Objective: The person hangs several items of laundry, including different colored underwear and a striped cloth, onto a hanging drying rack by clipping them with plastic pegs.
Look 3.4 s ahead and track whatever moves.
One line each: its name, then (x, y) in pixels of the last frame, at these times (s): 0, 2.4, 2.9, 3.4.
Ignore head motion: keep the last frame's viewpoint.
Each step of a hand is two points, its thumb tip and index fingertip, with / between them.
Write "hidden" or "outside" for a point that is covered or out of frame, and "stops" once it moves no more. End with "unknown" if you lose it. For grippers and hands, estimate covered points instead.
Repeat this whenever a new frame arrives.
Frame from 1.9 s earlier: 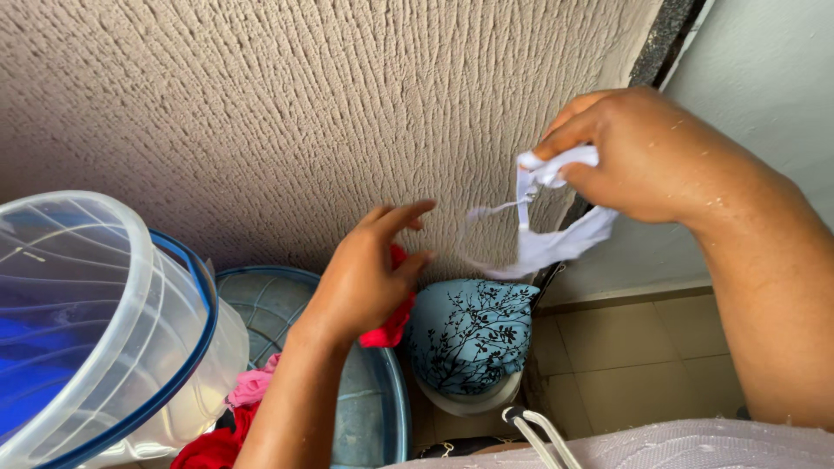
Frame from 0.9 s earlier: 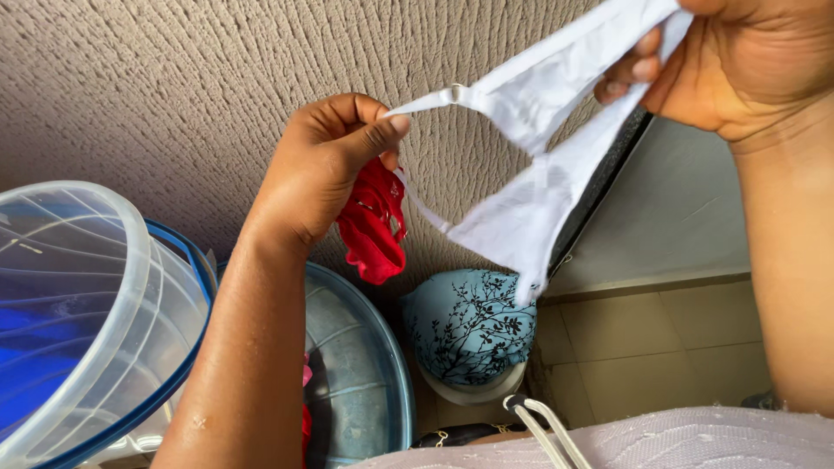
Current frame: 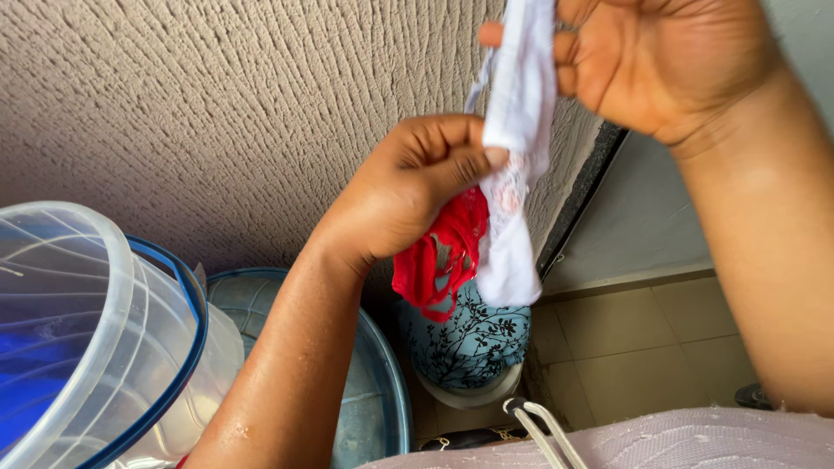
white thong underwear: (513, 163) (415, 139) (366, 130) (379, 135)
red lace thong: (440, 254) (284, 126) (283, 87) (284, 67)
left hand: (502, 159)/(515, 167) outside/(264, 5) outside outside

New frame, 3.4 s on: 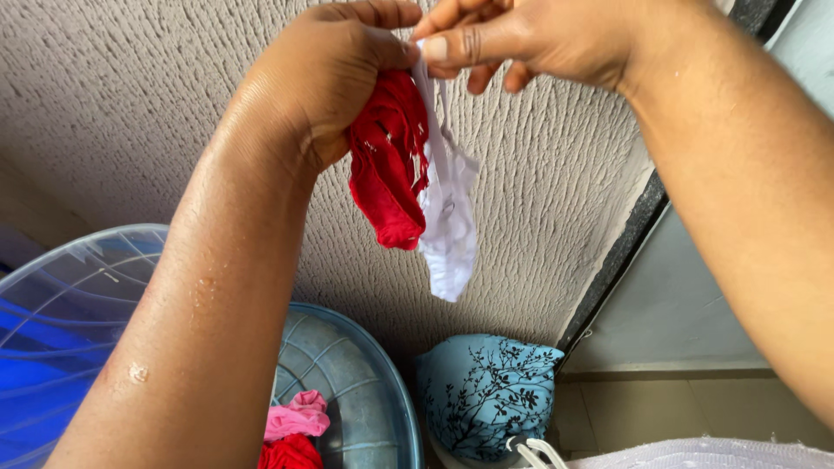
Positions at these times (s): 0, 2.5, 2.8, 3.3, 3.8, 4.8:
white thong underwear: (448, 208) outside hidden outside outside outside
red lace thong: (388, 156) outside outside outside outside outside
left hand: (418, 47)/(437, 23) outside outside outside outside outside
right hand: (439, 54)/(430, 49) outside outside outside unknown

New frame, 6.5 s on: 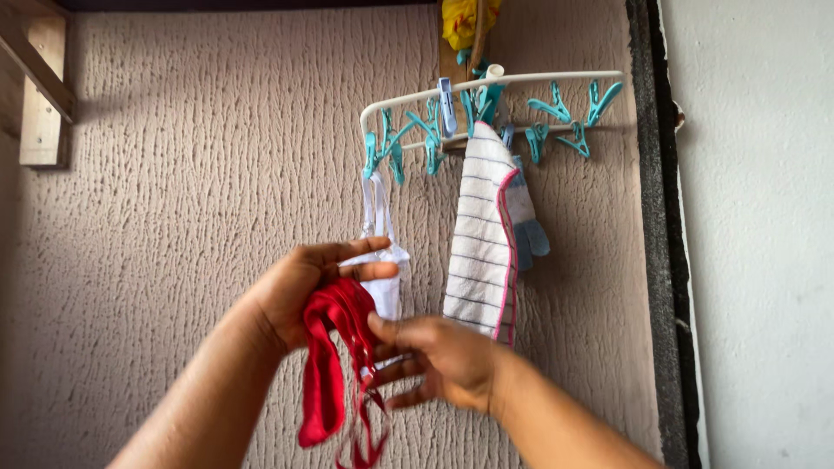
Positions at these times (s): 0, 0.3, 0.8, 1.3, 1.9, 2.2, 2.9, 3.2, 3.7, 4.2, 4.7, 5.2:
red lace thong: (336, 345) (384, 393) (426, 463) outside outside outside (439, 367) (444, 342) (443, 290) (454, 310) (446, 334) (446, 376)
left hand: (346, 253)/(383, 246) (375, 339)/(397, 337) (414, 427)/(426, 440) (379, 437)/(390, 457) outside (334, 442)/(338, 459) (311, 278)/(309, 285) (319, 238)/(319, 244) (333, 185)/(340, 189) (401, 145)/(420, 156) (433, 149)/(458, 166) (464, 217)/(460, 242)
right hand: (380, 317)/(371, 346) (431, 348)/(415, 363) (440, 390)/(435, 401) (457, 398)/(464, 412) (481, 452)/(489, 456) (506, 431)/(507, 431) (566, 272)/(561, 281) (592, 223)/(571, 237) (571, 173)/(562, 168) (517, 138)/(505, 139) (457, 151)/(445, 147) (454, 217)/(441, 204)

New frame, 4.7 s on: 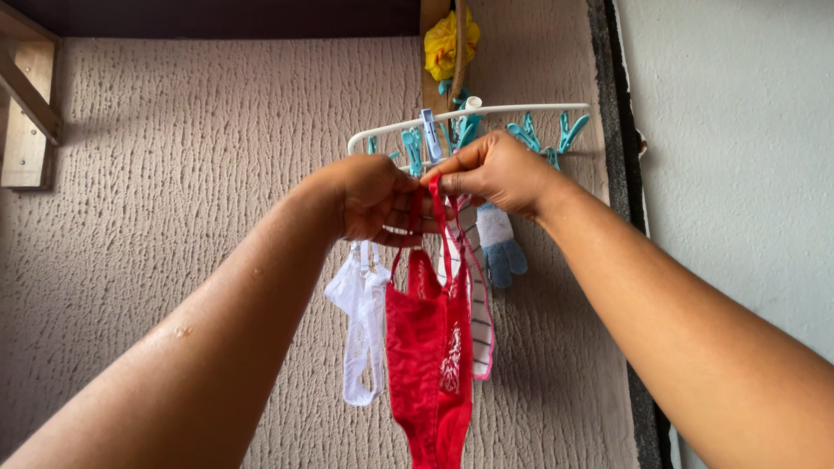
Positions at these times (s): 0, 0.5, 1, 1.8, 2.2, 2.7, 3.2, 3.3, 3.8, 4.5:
red lace thong: (430, 352) (431, 392) (439, 373) (387, 309) (384, 310) (373, 311) (366, 306) (369, 308) (387, 305) (392, 310)
teal plastic peg: (374, 146) (374, 146) (374, 146) (374, 146) (372, 155) (375, 161) (368, 166) (368, 164) (369, 161) (375, 174)
left hand: (417, 181)/(440, 197) (446, 243)/(442, 266) (436, 233)/(428, 248) (361, 161)/(373, 172) (374, 169)/(385, 176) (384, 170)/(385, 174) (370, 185)/(370, 181) (371, 181)/(370, 176) (382, 179)/(384, 181) (358, 354)/(371, 339)
right hand: (439, 183)/(428, 179) (437, 242)/(425, 230) (443, 237)/(422, 251) (398, 176)/(393, 177) (366, 140)/(378, 163) (355, 144)/(361, 148) (357, 143)/(364, 151) (357, 142)/(364, 150) (359, 153)/(365, 162) (414, 304)/(405, 314)

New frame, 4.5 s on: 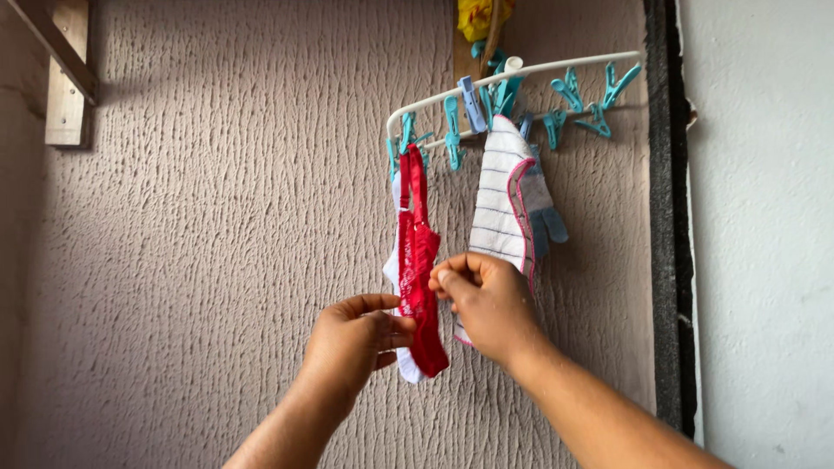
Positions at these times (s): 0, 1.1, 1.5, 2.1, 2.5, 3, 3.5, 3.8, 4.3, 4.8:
left hand: (384, 315)/(398, 302) outside outside outside outside outside outside outside unknown
right hand: (442, 268)/(433, 278) outside outside outside outside outside outside outside outside outside

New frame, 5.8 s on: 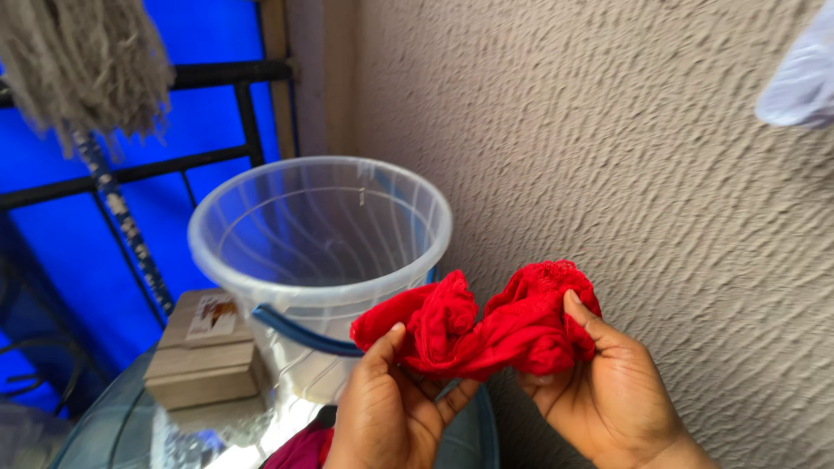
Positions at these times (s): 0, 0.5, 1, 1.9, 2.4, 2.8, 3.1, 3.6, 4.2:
red briefs: (480, 326) (633, 146) outside hidden hidden hidden hidden hidden hidden
left hand: (393, 321)/(428, 307) (523, 139)/(559, 121) outside unknown
right hand: (575, 295)/(536, 287) (787, 128)/(735, 115) outside unknown

